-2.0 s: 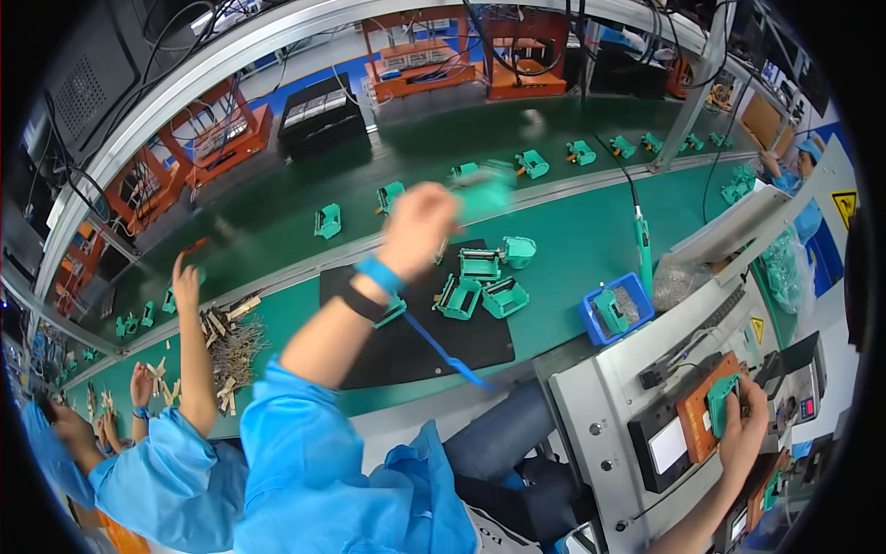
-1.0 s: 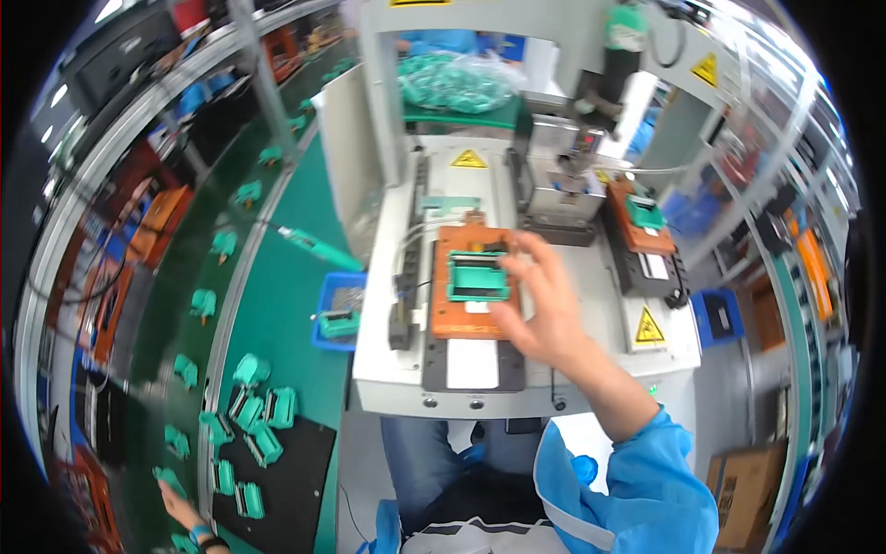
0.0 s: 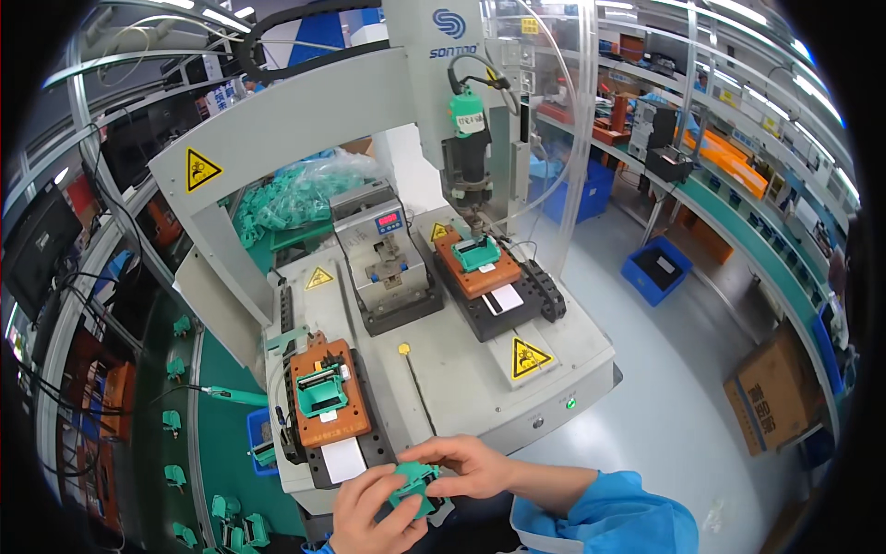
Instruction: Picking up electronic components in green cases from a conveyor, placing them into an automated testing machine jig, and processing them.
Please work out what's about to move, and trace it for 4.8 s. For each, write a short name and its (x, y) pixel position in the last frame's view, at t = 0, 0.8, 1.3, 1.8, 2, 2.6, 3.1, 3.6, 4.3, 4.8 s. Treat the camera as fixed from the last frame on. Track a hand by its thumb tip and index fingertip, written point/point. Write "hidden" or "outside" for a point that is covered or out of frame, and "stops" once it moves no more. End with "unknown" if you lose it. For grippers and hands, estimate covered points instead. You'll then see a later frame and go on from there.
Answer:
green cased component: (476, 252) (476, 252) (516, 309) (507, 388) (346, 471) outside hidden hidden hidden hidden
green cased component: (414, 486) (617, 371) (634, 379) (541, 298) (512, 309) (529, 291) (533, 290) (510, 275) (476, 255) (476, 255)
green cased component: (184, 533) (184, 533) (184, 533) (184, 533) (184, 533) outside outside outside (360, 504) (369, 483)
left hand: (421, 513)/(418, 491) (532, 411)/(517, 366) (508, 327)/(492, 340) (456, 401)/(448, 411) (308, 489)/(312, 503) outside outside outside (410, 513)/(376, 489) (406, 500)/(391, 476)
right hand: (429, 489)/(401, 455) (628, 355)/(625, 352) (645, 363)/(641, 353) (555, 286)/(544, 272) (512, 297)/(500, 289) (526, 295)/(514, 270) (519, 304)/(510, 276) (464, 377)/(457, 344) (411, 498)/(392, 464) (410, 488)/(397, 457)

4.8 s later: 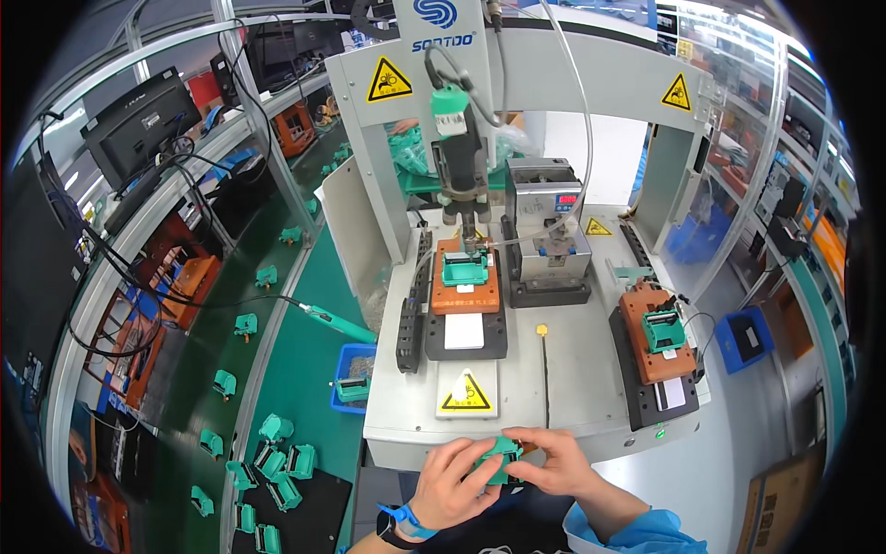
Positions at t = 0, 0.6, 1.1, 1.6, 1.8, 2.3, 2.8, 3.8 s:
green cased component: (465, 269) (465, 269) (468, 348) (288, 409) (194, 468) outside outside outside
green cased component: (500, 458) (578, 407) (578, 395) (468, 344) (469, 343) (479, 331) (469, 343) (465, 268)
green cased component: (202, 500) (202, 500) (202, 500) (202, 500) (200, 505) (196, 515) (193, 520) (642, 444)
left hand: (493, 481)/(500, 454) (466, 435)/(445, 399) (446, 360)/(430, 369) (265, 423)/(270, 438) (192, 486)/(202, 496) outside (192, 523)/(195, 526) (614, 480)/(638, 449)
right hand: (507, 470)/(507, 436) (590, 396)/(594, 381) (592, 379)/(592, 364) (469, 327)/(463, 311) (468, 328)/(459, 315) (475, 352)/(462, 309) (467, 366)/(464, 318) (635, 445)/(638, 422)

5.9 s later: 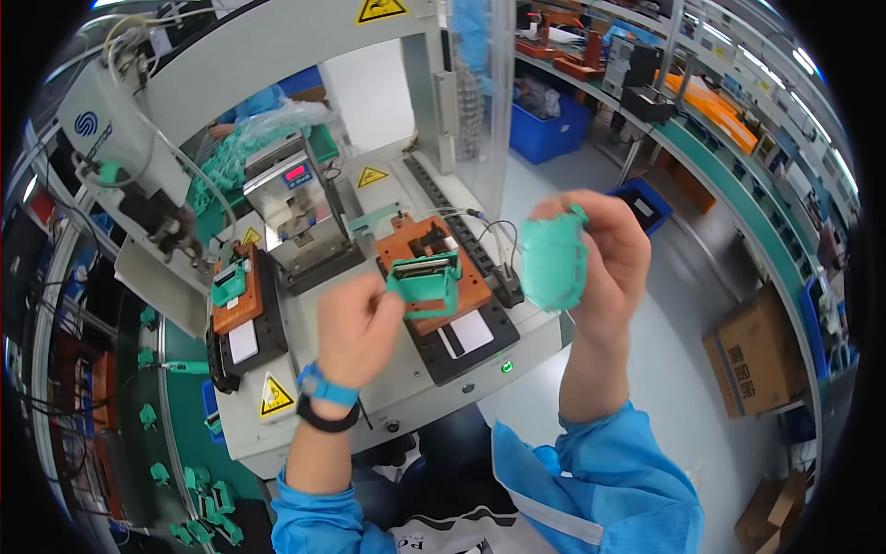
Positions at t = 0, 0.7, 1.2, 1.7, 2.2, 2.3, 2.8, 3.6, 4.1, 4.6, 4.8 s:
green cased component: (424, 285) (148, 549) outside hidden hidden hidden hidden hidden hidden outside outside
green cased component: (228, 283) (228, 283) (228, 283) (228, 283) (228, 283) (228, 283) (228, 283) (240, 357) (233, 363) (142, 523) outside
green cased component: (552, 259) (452, 254) (457, 246) (398, 201) stops
green cased component: outside outside outside outside (295, 483) (309, 472) (347, 401) (360, 397) (279, 364) (241, 355) (232, 361)
left hand: (389, 297)/(378, 311) outside outside outside (302, 509)/(268, 480) (320, 502)/(291, 474) (295, 460)/(253, 425) (237, 391)/(225, 381) (213, 373)/(208, 388) (148, 538)/(157, 542) outside
right hand: (556, 242)/(548, 208) (442, 263)/(429, 230) (450, 261)/(439, 231) (359, 373)/(346, 341) (295, 478)/(267, 440) (310, 465)/(289, 435) (357, 389)/(363, 382) (358, 381)/(355, 372) (287, 344)/(289, 332) (236, 344)/(231, 335) (249, 362)/(234, 332)

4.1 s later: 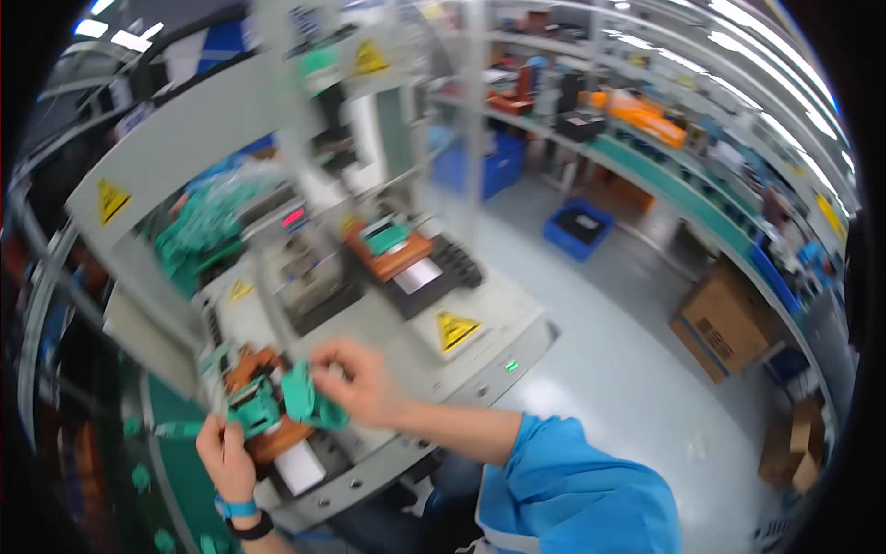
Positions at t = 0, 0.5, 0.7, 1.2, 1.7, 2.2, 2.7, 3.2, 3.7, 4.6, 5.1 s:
green cased component: (386, 235) (386, 235) (386, 235) (386, 235) (386, 235) (386, 235) (386, 235) (386, 235) (386, 235) (198, 487) hidden
green cased component: (312, 395) (269, 396) (270, 391) (279, 378) (233, 331) stops
green cased component: outside outside outside outside outside (366, 546) (409, 477) (510, 393) (549, 367) (432, 284) (444, 276)
right hand: (317, 374)/(314, 364) (250, 391)/(242, 384) (268, 407)/(246, 379) (297, 385)/(277, 358) (391, 385)/(384, 362) (373, 522)/(334, 489) (417, 464)/(402, 450) (514, 380)/(506, 363) (556, 345)/(551, 336) (427, 273)/(420, 267) (443, 272)/(425, 257)

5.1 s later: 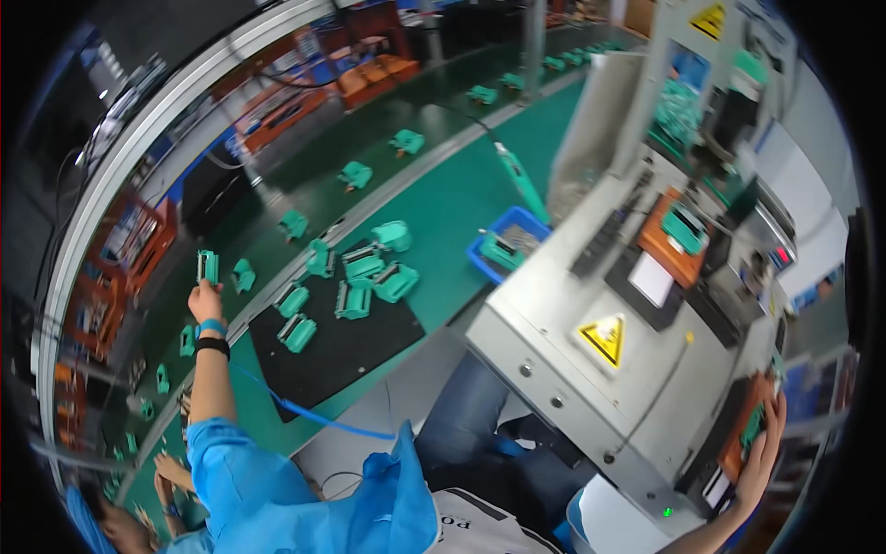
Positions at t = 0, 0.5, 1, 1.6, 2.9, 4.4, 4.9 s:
green cased component: (208, 267) (201, 308) (212, 345) stops
green cased component: (684, 229) (684, 229) (684, 229) (684, 229) (642, 292) (207, 310) (207, 310)
green cased component: (753, 425) (759, 429) (779, 353) stops
green cased component: (244, 274) (244, 274) (241, 241) (546, 419) (661, 452) (652, 293) (647, 293)
green cased component: (292, 223) (292, 223) (292, 223) (292, 223) (292, 223) (250, 272) (298, 216)
left hand: (205, 281)/(212, 288) (230, 294)/(224, 304) (240, 249)/(246, 247) (521, 441)/(566, 411) (618, 292)/(596, 291) (261, 274)/(247, 276) (296, 241)/(285, 218)
right hand: (760, 427)/(768, 401) (748, 434)/(773, 418) (679, 439)/(710, 418) (561, 430)/(573, 384) (678, 446)/(682, 439) (682, 311)/(694, 286) (707, 379)/(708, 336)

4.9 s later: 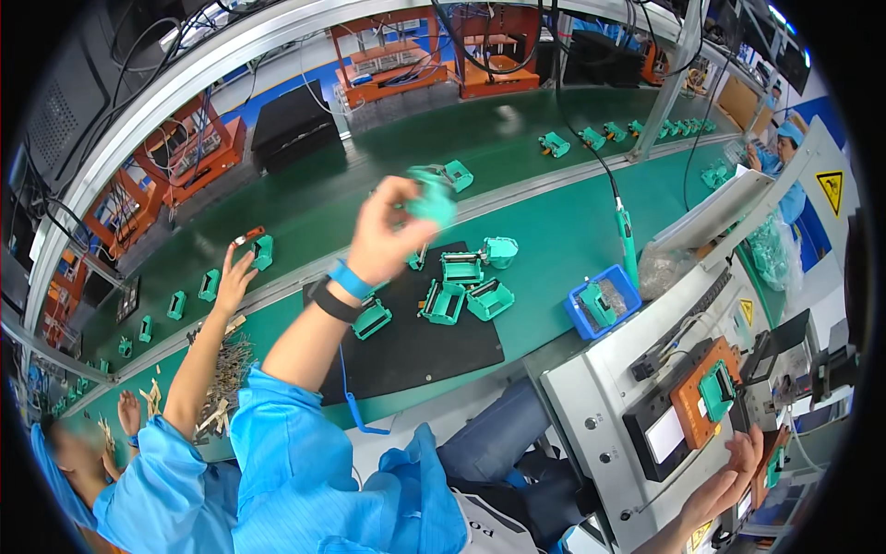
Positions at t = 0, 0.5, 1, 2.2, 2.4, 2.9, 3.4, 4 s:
green cased component: (774, 467) (774, 467) (774, 467) (737, 486) (738, 492) (717, 514) (389, 193) (258, 239)
green cased component: (431, 197) (679, 518) outside hidden hidden hidden (737, 513) (742, 512)
left hand: (431, 227)/(421, 195) (613, 541)/(686, 522) outside (745, 483)/(741, 472) (739, 492)/(731, 482) (720, 491)/(711, 491) (357, 202)/(366, 208) (263, 239)/(261, 250)
right hand: (737, 469)/(745, 436) (661, 525)/(670, 472) (664, 541)/(675, 527) outside outside (764, 530)/(770, 522) (744, 511)/(749, 500) (737, 520)/(756, 504)

